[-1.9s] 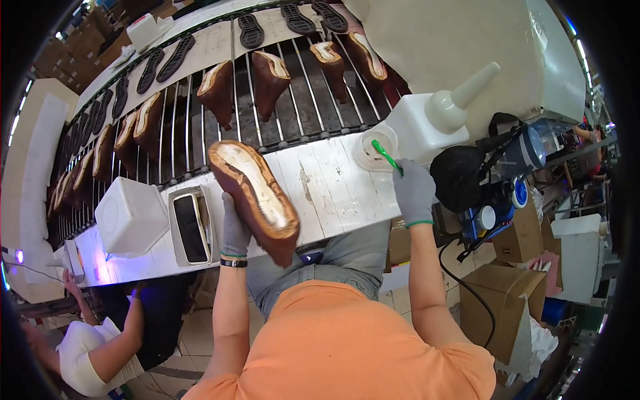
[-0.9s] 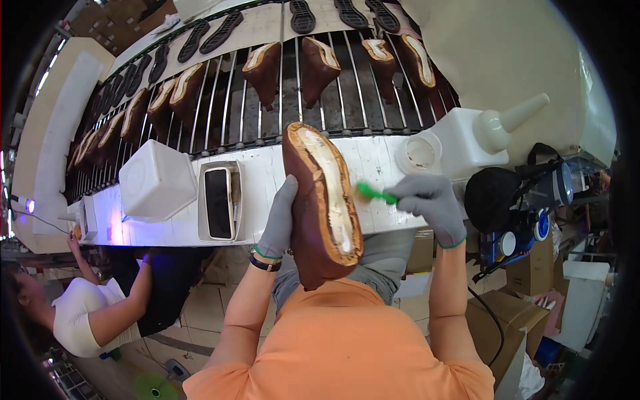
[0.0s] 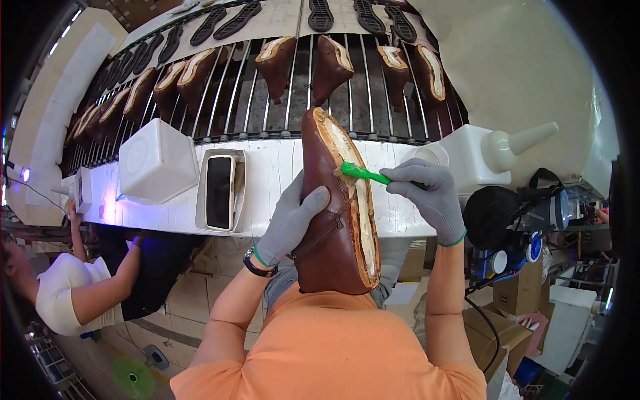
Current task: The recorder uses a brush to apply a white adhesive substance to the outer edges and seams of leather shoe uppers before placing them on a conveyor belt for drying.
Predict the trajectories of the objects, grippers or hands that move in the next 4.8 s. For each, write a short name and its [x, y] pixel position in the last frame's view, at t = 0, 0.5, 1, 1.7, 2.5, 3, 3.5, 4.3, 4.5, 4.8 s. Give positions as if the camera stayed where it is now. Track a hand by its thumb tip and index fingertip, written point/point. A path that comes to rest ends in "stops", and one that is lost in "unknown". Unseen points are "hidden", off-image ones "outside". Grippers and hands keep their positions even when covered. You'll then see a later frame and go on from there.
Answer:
brown leather ankle boot upper: [338, 208] [339, 202] [337, 209] [325, 206] [327, 203] [325, 203] [328, 210] [343, 244] [341, 251] [340, 255]
green toothbrush: [369, 175] [361, 134] [370, 151] [371, 222] [365, 180] [364, 193] [372, 244] [372, 232] [373, 224] [378, 217]
left hand: [325, 187]/[326, 168] [341, 210]/[318, 162] [337, 211]/[326, 165] [315, 184]/[321, 167] [311, 175]/[320, 162] [308, 174]/[319, 163] [309, 168]/[326, 169] [351, 208]/[368, 199] [381, 240]/[390, 216] [376, 257]/[383, 228]
right hand: [392, 190]/[385, 174] [385, 152]/[380, 138] [397, 159]/[388, 145] [396, 223]/[385, 209] [394, 192]/[386, 178] [393, 202]/[383, 187] [400, 238]/[388, 225] [398, 229]/[384, 211] [397, 223]/[384, 205] [400, 216]/[385, 198]

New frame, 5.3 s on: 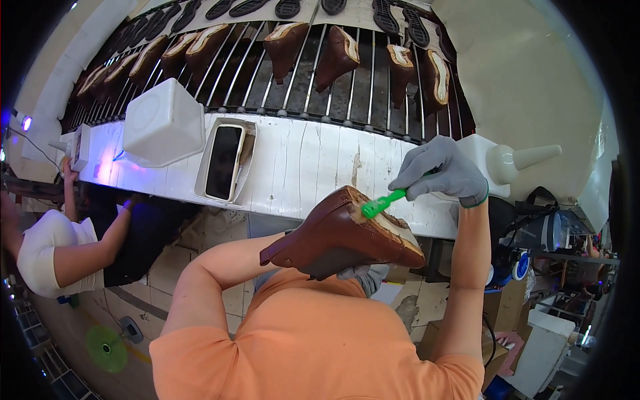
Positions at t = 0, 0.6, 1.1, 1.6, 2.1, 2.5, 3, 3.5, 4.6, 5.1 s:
brown leather ankle boot upper: [344, 237] [335, 200] [334, 185] [333, 201] [335, 206] [320, 176] [343, 165] stops
green toothbrush: [386, 201] [398, 170] [374, 168] [385, 219] [416, 212] [411, 194] [410, 196] [411, 195] [403, 194] [404, 200]
left hand: [374, 233]/[383, 207] [332, 147]/[353, 158] [324, 139]/[328, 140] [327, 149]/[338, 158] [333, 155]/[351, 166] [325, 141]/[309, 134] [448, 222]/[442, 134] [431, 213]/[427, 130] [452, 156]/[449, 84] [385, 105]/[391, 64]
right hand: [409, 201]/[396, 179] [416, 177]/[406, 165] [401, 176]/[394, 166] [409, 218]/[399, 204] [422, 217]/[411, 202] [412, 207]/[401, 202] [407, 206]/[397, 202] [409, 211]/[396, 201] [400, 212]/[391, 207] [402, 214]/[390, 208]

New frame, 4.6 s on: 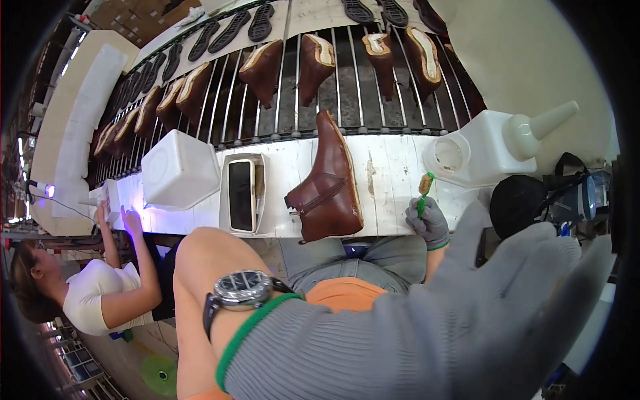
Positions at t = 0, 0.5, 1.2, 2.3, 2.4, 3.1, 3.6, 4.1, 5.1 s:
brown leather ankle boot upper: [328, 190] [328, 190] [325, 183] [215, 86] [225, 82] [212, 86] stops
green toothbrush: [424, 194] [425, 200] [431, 198] [406, 184] [408, 185] [405, 187] [406, 196] [400, 176] [399, 175]
left hand: [424, 173]/[411, 80] [364, 118]/[362, 69] [326, 222]/[314, 173] [225, 98]/[206, 92] [231, 103]/[214, 96] [288, 111]/[276, 112] [392, 204]/[389, 175] [388, 185]/[392, 172] [383, 183]/[393, 170]
right hand: [423, 214]/[414, 210] [426, 216]/[413, 211] [429, 213]/[418, 207] [408, 202]/[412, 191] [409, 203]/[413, 192] [408, 202]/[412, 191] [400, 199]/[406, 190] [386, 184]/[384, 173] [386, 183]/[384, 173]

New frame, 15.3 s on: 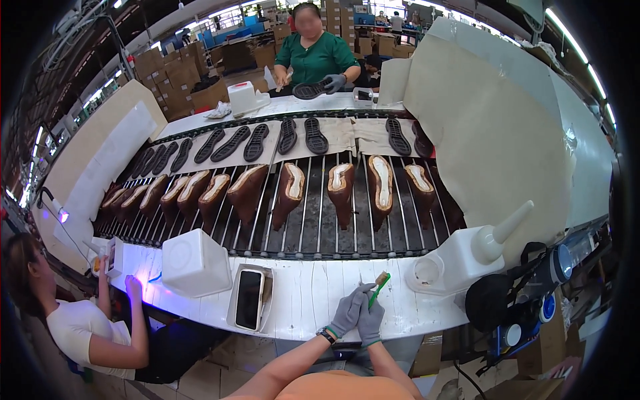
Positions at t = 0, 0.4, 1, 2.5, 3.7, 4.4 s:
left hand: [360, 293]/[371, 286] [361, 293]/[371, 286] [361, 293]/[371, 286] [363, 292]/[373, 286] [363, 291]/[371, 280] [339, 391]/[343, 396]

